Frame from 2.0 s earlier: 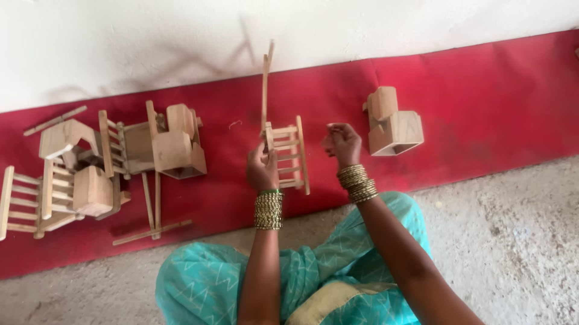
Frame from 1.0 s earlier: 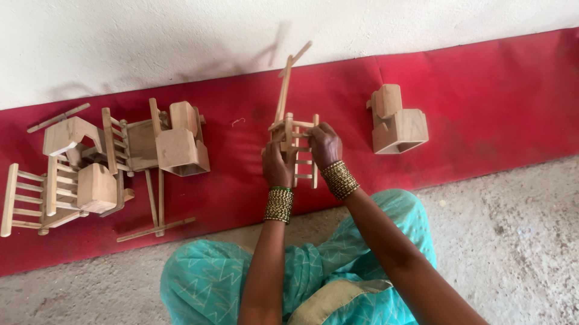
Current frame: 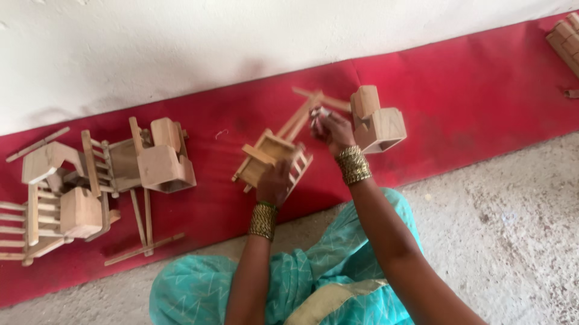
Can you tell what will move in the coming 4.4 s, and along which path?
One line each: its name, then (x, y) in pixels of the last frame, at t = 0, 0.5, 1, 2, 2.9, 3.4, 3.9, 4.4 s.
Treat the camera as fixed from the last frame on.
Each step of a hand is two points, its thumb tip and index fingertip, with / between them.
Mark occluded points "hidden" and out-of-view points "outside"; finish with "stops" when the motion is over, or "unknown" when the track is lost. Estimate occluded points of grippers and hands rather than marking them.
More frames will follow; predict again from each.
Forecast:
wooden toy cart with rails and yoke: (272, 162) (278, 168) (280, 168) (278, 171) (378, 92) (438, 133) (426, 143) (426, 143)
wooden toy tractor body: (166, 158) (166, 158) (166, 158) (166, 158) (166, 158) (167, 153) (203, 149) (265, 152)
small piece of sandpaper: (317, 115) (323, 125) hidden hidden hidden hidden hidden (295, 153)
left hand: (288, 170)/(288, 159) (305, 194)/(292, 158) (298, 186)/(292, 159) (287, 182)/(289, 170) (320, 143)/(306, 120) (194, 158)/(137, 148) (215, 149)/(163, 146) (264, 155)/(229, 160)
right hand: (321, 116)/(317, 114) (320, 120)/(323, 122) (309, 127)/(309, 131) (313, 123)/(313, 128) (397, 112)/(396, 107) (435, 116)/(430, 130) (397, 99)/(391, 102) (296, 148)/(295, 148)

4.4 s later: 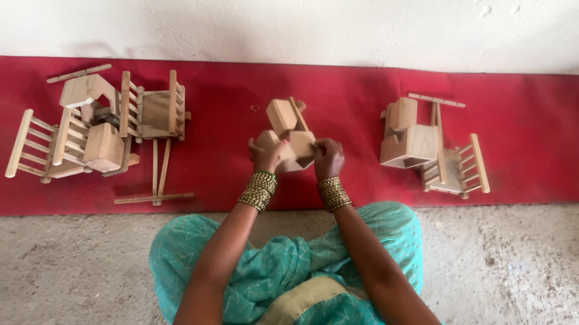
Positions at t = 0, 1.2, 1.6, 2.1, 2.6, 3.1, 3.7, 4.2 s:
wooden toy tractor body: (289, 137) (292, 141) (293, 141) (294, 140) (297, 140) (297, 146) stops
left hand: (285, 141)/(250, 137) (279, 136)/(268, 140) (276, 135)/(275, 142) (279, 134)/(277, 140) (280, 135)/(283, 134) (292, 139)/(296, 131) (291, 141)/(299, 141) (291, 137)/(299, 137)
right hand: (318, 143)/(317, 143) (304, 157)/(300, 156) (298, 158)/(295, 160) (311, 137)/(309, 140) (314, 152)/(312, 151) (304, 153)/(302, 155) (295, 157)/(291, 158) (296, 146)/(294, 145)

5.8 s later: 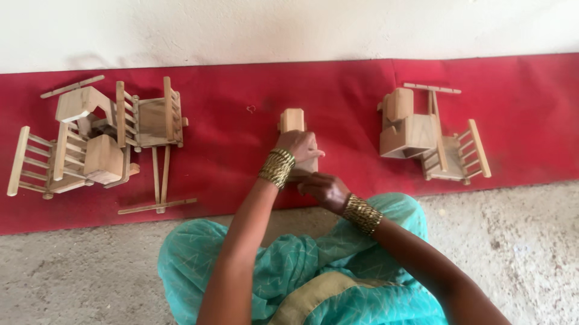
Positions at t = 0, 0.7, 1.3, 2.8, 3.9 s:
wooden toy tractor body: (296, 144) (282, 147) (271, 152) (276, 145) (250, 150)
small piece of sandpaper: hidden (308, 131) hidden (323, 131) (284, 148)
left hand: (323, 149)/(309, 145) (249, 122)/(255, 121) (229, 130)/(241, 131) (231, 127)/(247, 134) (230, 138)/(231, 127)
right hand: (306, 186)/(303, 188) (313, 124)/(312, 122) (309, 127)/(306, 131) (325, 128)/(321, 128) (285, 148)/(285, 147)

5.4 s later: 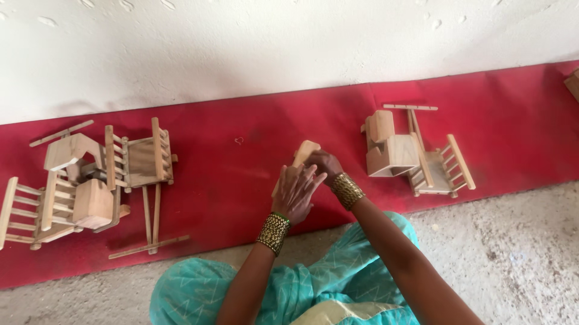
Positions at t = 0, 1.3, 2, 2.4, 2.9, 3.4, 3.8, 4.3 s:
wooden toy tractor body: (298, 169) (305, 169) (482, 102) (496, 142) (482, 160) stops
wooden toy cart with rails and yoke: (140, 160) (140, 160) (140, 160) (140, 160) (140, 160) (142, 160) (236, 170) (304, 188)
left hand: (313, 197)/(320, 167) (314, 194)/(297, 171) (306, 203)/(295, 174) (295, 206)/(288, 180) (241, 164)/(235, 157) (191, 158)/(151, 150) (260, 176)/(252, 163) (281, 176)/(285, 167)
right hand: (304, 159)/(303, 160) (319, 178)/(317, 189) (488, 103)/(492, 102) (510, 136)/(507, 138) (524, 159)/(524, 159) (339, 183)/(334, 179) (326, 182)/(330, 182) (337, 178)/(334, 173)

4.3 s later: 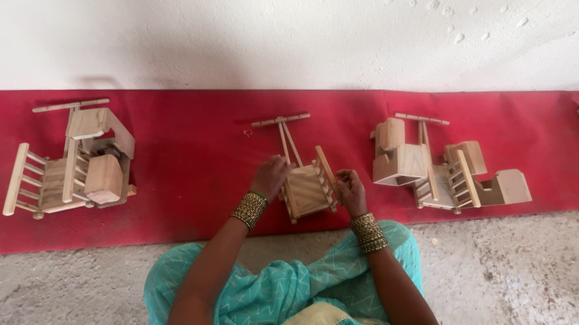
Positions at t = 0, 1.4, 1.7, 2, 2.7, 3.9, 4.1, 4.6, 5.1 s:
wooden toy cart with rails and yoke: (308, 188) (295, 175) (294, 174) (296, 177) (296, 178) (297, 177) (295, 176) (314, 136) (323, 106)
left hand: (284, 174)/(289, 165) (281, 174)/(265, 158) (280, 176)/(266, 161) (278, 169)/(270, 161) (277, 168)/(270, 159) (283, 173)/(271, 159) (282, 178)/(268, 163) (290, 153)/(275, 122) (291, 123)/(285, 89)
right hand: (340, 181)/(338, 176) (293, 192)/(293, 186) (293, 180)/(294, 173) (281, 172)/(279, 165) (279, 165)/(276, 163) (297, 172)/(304, 165) (292, 182)/(296, 180) (293, 127)/(294, 123) (295, 70)/(295, 67)

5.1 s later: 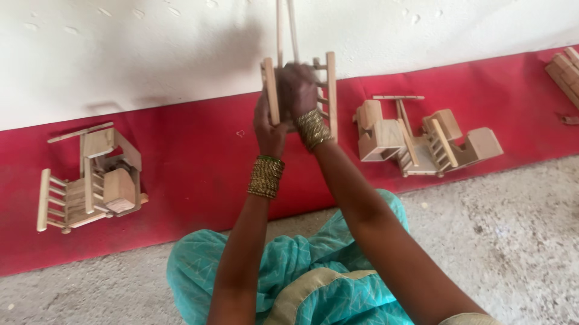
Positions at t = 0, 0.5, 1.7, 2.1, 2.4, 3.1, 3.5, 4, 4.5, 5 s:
wooden toy cart with rails and yoke: (299, 96) (292, 95) (255, 102) (266, 114) (269, 118) (267, 120) (278, 123) (277, 112) (250, 99) (246, 116)
small piece of sandpaper: hidden hidden (303, 110) (297, 94) (302, 89) (290, 99) (300, 77) (301, 65) (303, 98) (275, 118)
left hand: (278, 119)/(267, 88) (276, 123)/(258, 90) (253, 138)/(228, 114) (259, 145)/(238, 121) (262, 150)/(240, 126) (261, 150)/(238, 126) (267, 151)/(242, 123) (264, 140)/(246, 114) (258, 129)/(255, 115) (259, 139)/(264, 133)
right hand: (274, 71)/(273, 67) (277, 77)/(277, 75) (305, 96)/(301, 96) (300, 83)/(298, 92) (306, 83)/(303, 88) (292, 90)/(288, 90) (299, 69)/(296, 70) (300, 61)/(298, 59) (305, 94)/(302, 91) (280, 119)/(276, 117)

